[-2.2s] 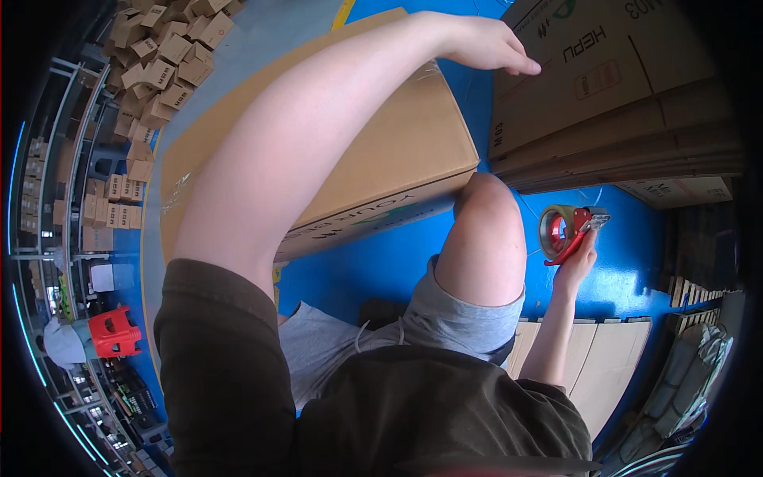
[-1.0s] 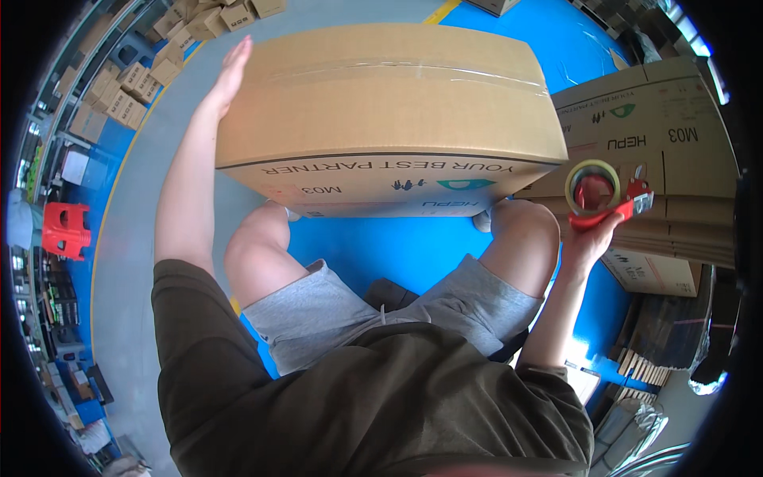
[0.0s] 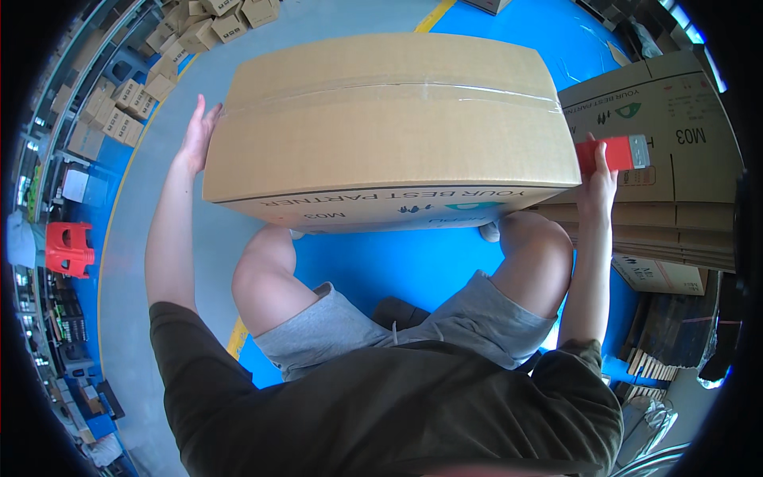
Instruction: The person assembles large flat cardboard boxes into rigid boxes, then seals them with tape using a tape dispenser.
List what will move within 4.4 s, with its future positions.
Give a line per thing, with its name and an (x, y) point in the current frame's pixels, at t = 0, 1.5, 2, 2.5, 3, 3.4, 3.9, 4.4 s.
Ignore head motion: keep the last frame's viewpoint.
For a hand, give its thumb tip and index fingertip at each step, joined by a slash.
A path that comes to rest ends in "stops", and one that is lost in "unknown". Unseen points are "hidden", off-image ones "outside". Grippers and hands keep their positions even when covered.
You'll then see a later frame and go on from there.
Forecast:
large brown cardboard box: (391, 134) (426, 194) stops
red tape dispenser with clear tape roll: (610, 155) (606, 160) (468, 276) (456, 305) (449, 308) (508, 297) (593, 256) (584, 244)
left hand: (209, 97)/(238, 107) (336, 227)/(314, 148) (373, 337)/(386, 260) (403, 307)/(404, 296) (403, 307)/(414, 279) (248, 260)/(264, 249) (228, 241)/(247, 235) (253, 207)/(268, 201)
right hand: (600, 143)/(596, 135) (595, 170)/(578, 159) (450, 327)/(489, 279) (437, 346)/(473, 318) (428, 358)/(466, 325) (486, 346)/(518, 298) (578, 292)/(596, 256) (574, 284)/(595, 244)

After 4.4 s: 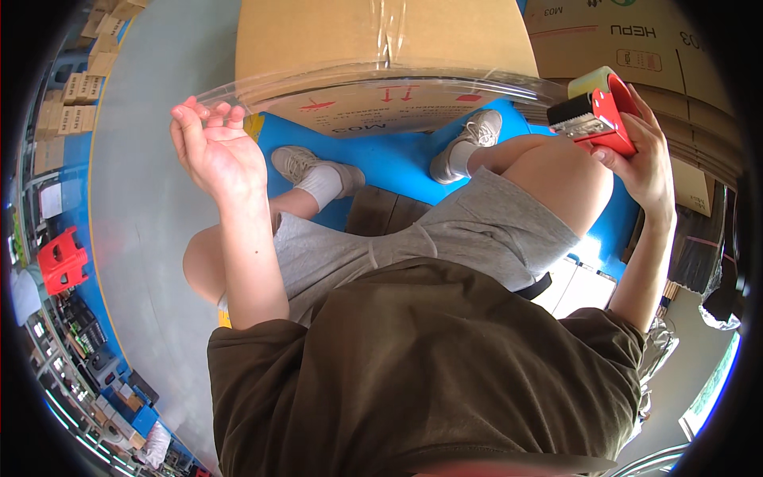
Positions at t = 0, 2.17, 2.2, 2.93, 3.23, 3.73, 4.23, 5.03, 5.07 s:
large brown cardboard box: (384, 57) (384, 57) (384, 57) (374, 33) (385, 25) (386, 13) outside outside outside
red tape dispenser with clear tape roll: (594, 111) (553, 64) (552, 62) (547, 53) (550, 57) (536, 55) (556, 68) (556, 44) (553, 43)
left hand: (172, 112)/(191, 102) (185, 72)/(196, 69) (185, 70)/(196, 68) (216, 63)/(233, 57) (239, 42)/(227, 30) (246, 26)/(240, 1) (474, 62)/(522, 27) (489, 71)/(534, 47) (488, 81)/(534, 60)
right hand: (587, 158)/(606, 115) (553, 107)/(560, 69) (552, 105)/(558, 67) (544, 93)/(545, 63) (546, 101)/(546, 63) (536, 101)/(534, 60) (559, 110)/(561, 72) (552, 54)/(574, 65) (551, 55)/(574, 68)

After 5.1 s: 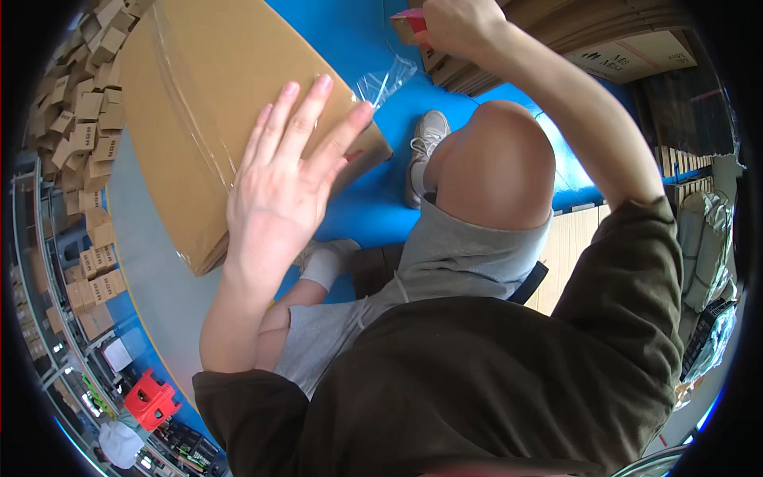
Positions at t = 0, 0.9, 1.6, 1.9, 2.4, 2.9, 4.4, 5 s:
large brown cardboard box: (221, 113) (198, 112) (216, 142) (233, 121) (243, 106) (258, 94) (265, 119) (258, 100)
red tape dispenser with clear tape roll: (411, 24) (438, 62) (417, 49) (417, 46) (413, 7) (400, 15) outside outside
left hand: (339, 156)/(360, 100) (340, 95)/(316, 69) (362, 87)/(349, 78) (384, 106)/(372, 89) (268, 116)/(193, 98) (242, 40)/(183, 45) (155, 243)/(148, 232) (116, 205)/(127, 201)
right hand: (416, 39)/(452, 31) (401, 56)/(440, 55) (411, 45)/(449, 64) (406, 45)/(439, 58) (403, 16)/(409, 25) (392, 23)/(402, 34) outside outside

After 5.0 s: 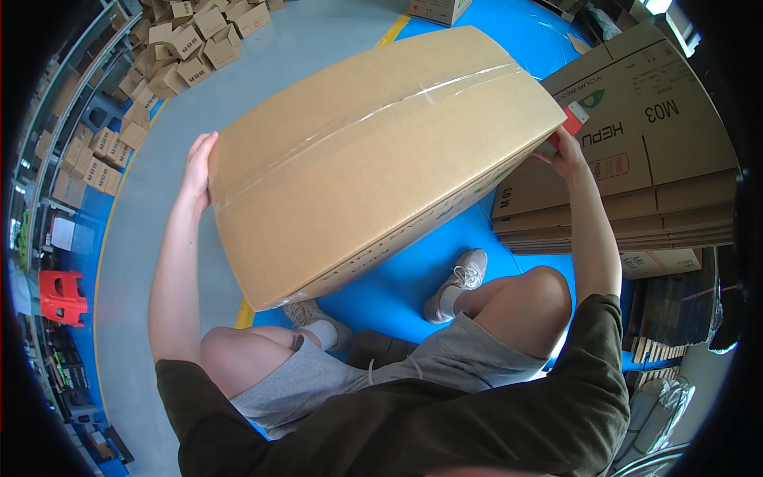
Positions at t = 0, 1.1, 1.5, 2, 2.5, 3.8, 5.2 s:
large brown cardboard box: (381, 161) (364, 167) (346, 165) (342, 140) (350, 172) (340, 203) (336, 195)
red tape dispenser with clear tape roll: (569, 123) (541, 137) (537, 90) (588, 144) (547, 104) (483, 128) (369, 216)
left hand: (211, 132)/(221, 138) (237, 135)/(244, 110) (156, 250)/(166, 244) (154, 135)/(158, 133) (208, 183)/(220, 193) (251, 173)/(251, 132) (297, 266)/(300, 249)
right hand: (554, 117)/(547, 120) (525, 155)/(521, 150) (510, 87)/(511, 92) (549, 132)/(540, 121) (520, 105)/(520, 102) (431, 135)/(439, 132) (376, 267)/(396, 226)

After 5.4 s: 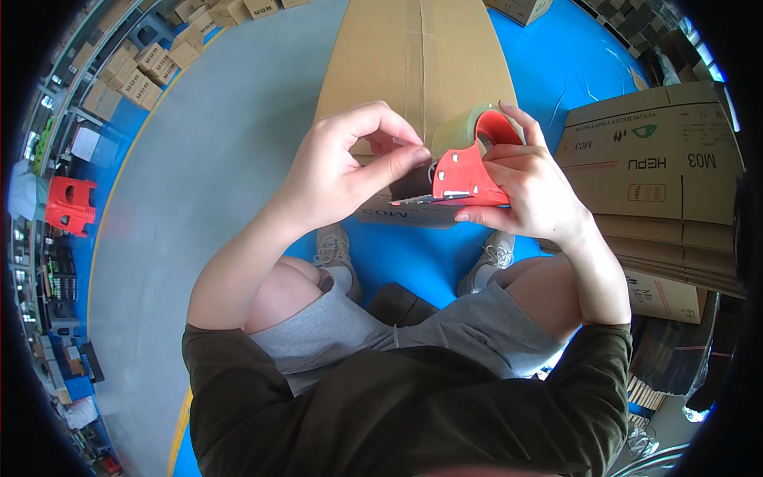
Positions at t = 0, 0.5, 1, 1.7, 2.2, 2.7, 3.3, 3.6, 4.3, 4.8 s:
large brown cardboard box: (415, 89) (415, 89) (415, 89) (415, 89) (437, 141) (475, 131) (461, 110) (457, 113) (466, 117) (449, 111)
red tape dispenser with clear tape roll: (465, 161) (539, 200) (576, 205) (576, 191) (566, 171) (572, 166) (590, 178) (591, 182) (584, 164) (587, 276)
left hand: (408, 152)/(410, 149) (237, 154)/(246, 158) (248, 153)/(255, 151) (272, 131)/(283, 130) (289, 132)/(293, 130) (326, 121)/(308, 102) (531, 166)/(529, 123) (527, 174)/(529, 133) (542, 182)/(557, 146) (534, 184)/(530, 173)
right hand: (462, 216)/(480, 176) (551, 238)/(559, 205) (579, 222)/(588, 211) (574, 211)/(583, 197) (562, 188)/(571, 179) (563, 189)/(567, 175) (574, 202)/(583, 184) (579, 208)/(585, 195) (556, 169)/(574, 188) (578, 284)/(574, 291)

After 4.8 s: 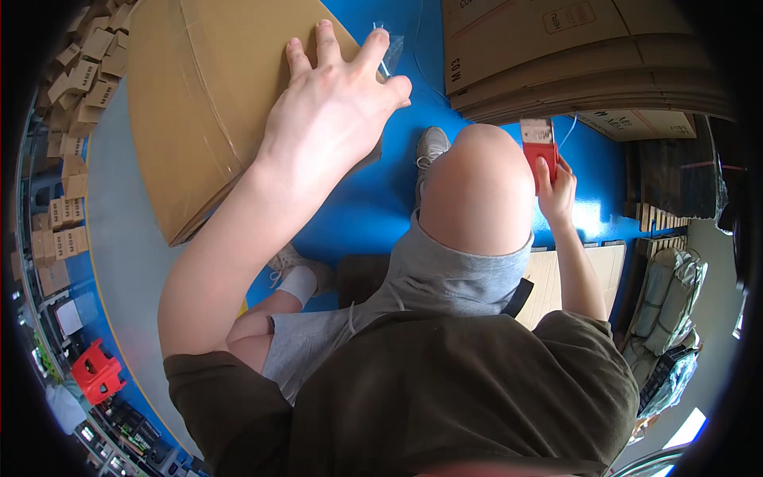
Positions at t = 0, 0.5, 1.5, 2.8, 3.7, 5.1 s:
large brown cardboard box: (232, 101) (249, 94) (239, 88) (234, 117) (220, 85) (247, 96)
red tape dispenser with clear tape roll: (539, 151) (563, 241) (544, 305) hidden hidden hidden
left hand: (390, 95)/(379, 85) (373, 46)/(348, 42) (204, 31)/(197, 6) (202, 211)/(172, 163) (143, 161)/(182, 148) (120, 162)/(167, 123)
right hand: (537, 158)/(537, 164) (560, 242)/(558, 249) (568, 236)/(574, 237) (325, 5)/(329, 10) (309, 32)/(322, 16) outside

